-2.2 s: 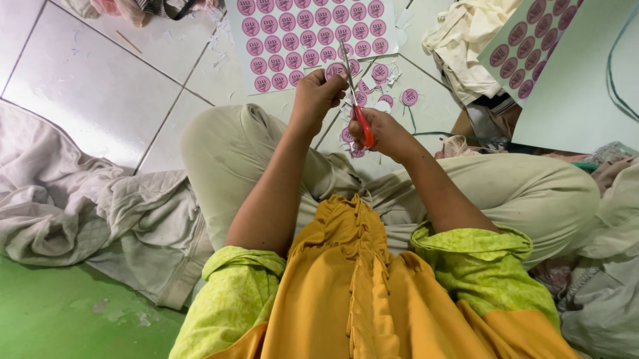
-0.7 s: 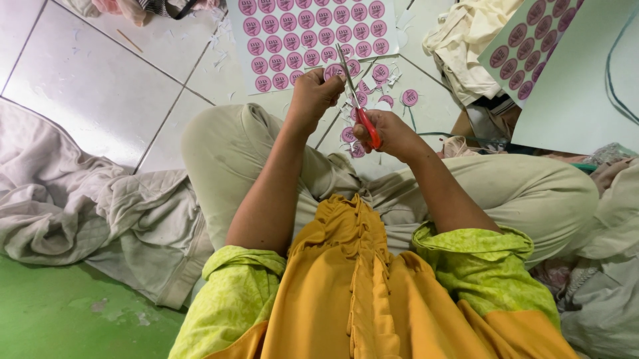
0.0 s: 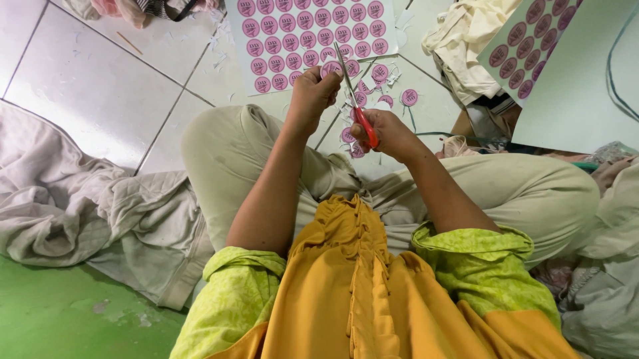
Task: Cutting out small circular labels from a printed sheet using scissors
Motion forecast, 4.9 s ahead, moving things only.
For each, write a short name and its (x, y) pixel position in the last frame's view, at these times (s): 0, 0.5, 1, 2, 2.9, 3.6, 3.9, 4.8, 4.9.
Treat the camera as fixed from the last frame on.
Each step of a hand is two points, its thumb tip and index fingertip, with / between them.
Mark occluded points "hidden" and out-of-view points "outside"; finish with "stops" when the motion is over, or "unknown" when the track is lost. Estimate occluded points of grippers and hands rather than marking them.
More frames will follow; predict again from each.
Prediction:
left hand: (340, 75)/(335, 81) (344, 82)/(341, 87) (344, 84)/(340, 90) (341, 89)/(338, 90) (341, 77)/(339, 84) (345, 80)/(340, 87) (346, 79)/(340, 87) (340, 81)/(336, 86) (340, 80)/(336, 85)

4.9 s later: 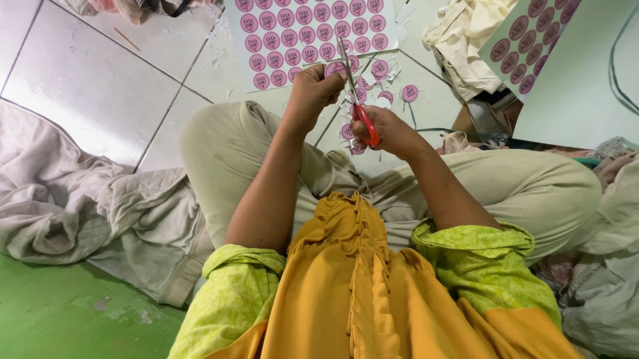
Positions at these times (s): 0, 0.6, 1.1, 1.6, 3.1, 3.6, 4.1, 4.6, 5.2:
red-handled scissors: (356, 101) (354, 101) (356, 103) (356, 103) (388, 84) (410, 69) (416, 77) (416, 82) (418, 96)
round pink label: (351, 63) (351, 63) (351, 63) (351, 63) (351, 63) (351, 63) (342, 72) (344, 79) (359, 64)
left hand: (340, 77)/(336, 82) (340, 71)/(334, 80) (345, 80)/(345, 83) (342, 80)/(342, 82) (342, 82)/(338, 84) (346, 93)/(335, 74) (342, 80)/(333, 68) (345, 82)/(338, 78) (367, 69)/(356, 55)
right hand: (350, 124)/(353, 127) (347, 126)/(352, 129) (359, 133)/(351, 128) (352, 125)/(353, 129) (372, 110)/(382, 110) (394, 93)/(408, 89) (401, 100)/(412, 97) (403, 105)/(413, 102) (398, 119)/(396, 117)

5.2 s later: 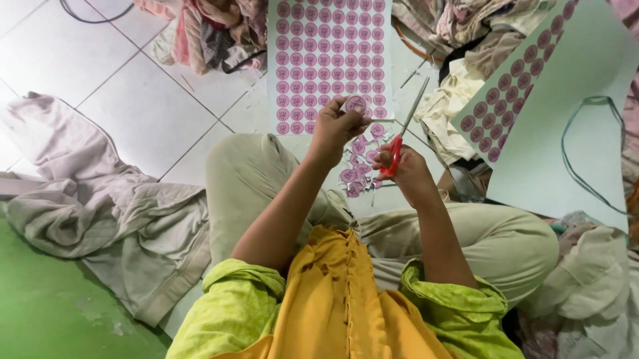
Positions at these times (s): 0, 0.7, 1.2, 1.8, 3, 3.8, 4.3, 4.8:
red-handled scissors: (401, 136) (356, 137) (354, 134) (357, 136) (358, 135) (359, 138) (359, 137) (371, 131)
round pink label: (355, 106) (347, 110) stops
left hand: (362, 109)/(354, 99) (347, 110)/(347, 114) (345, 110)/(346, 117) (344, 111)/(346, 117) (343, 109)/(344, 115) (342, 111)/(341, 118) (340, 112)/(339, 118) (345, 112)/(345, 112)
right hand: (383, 152)/(383, 152) (347, 158)/(341, 151) (349, 162)/(340, 153) (350, 167)/(343, 154) (351, 165)/(348, 156) (353, 168)/(353, 160) (354, 166)/(356, 161) (357, 153)/(360, 150)

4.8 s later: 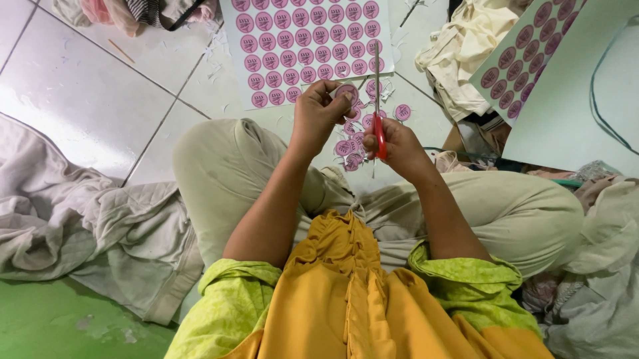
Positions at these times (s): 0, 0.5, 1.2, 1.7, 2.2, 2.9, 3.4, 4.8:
red-handled scissors: (377, 111) (361, 122) (360, 119) (360, 119) (361, 118) (362, 124) stops
left hand: (348, 94)/(348, 93) (348, 92)/(346, 101) (347, 97)/(345, 108) (347, 96)/(343, 107) (348, 96)/(342, 107) (346, 99)/(338, 111) (347, 92)/(346, 99) (341, 97)/(339, 99)
right hand: (363, 139)/(366, 133) (362, 148)/(345, 140) (357, 147)/(349, 141) (358, 147)/(351, 142) (360, 152)/(355, 146) (359, 154)/(359, 146) (346, 144)/(346, 145) (354, 153)/(357, 153)

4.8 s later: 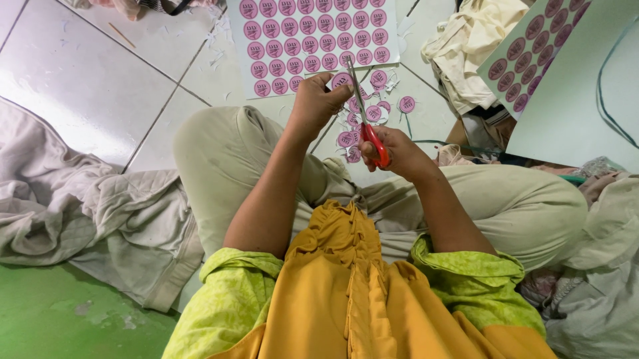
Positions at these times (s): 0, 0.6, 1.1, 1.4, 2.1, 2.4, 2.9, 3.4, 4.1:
right hand: (359, 148)/(362, 148) (359, 140)/(364, 145) (359, 139)/(354, 138) (365, 137)/(354, 137) (364, 136)/(358, 136) (364, 140)/(361, 140) (363, 143)/(365, 142) (358, 135)/(353, 138) (359, 138)/(354, 136)

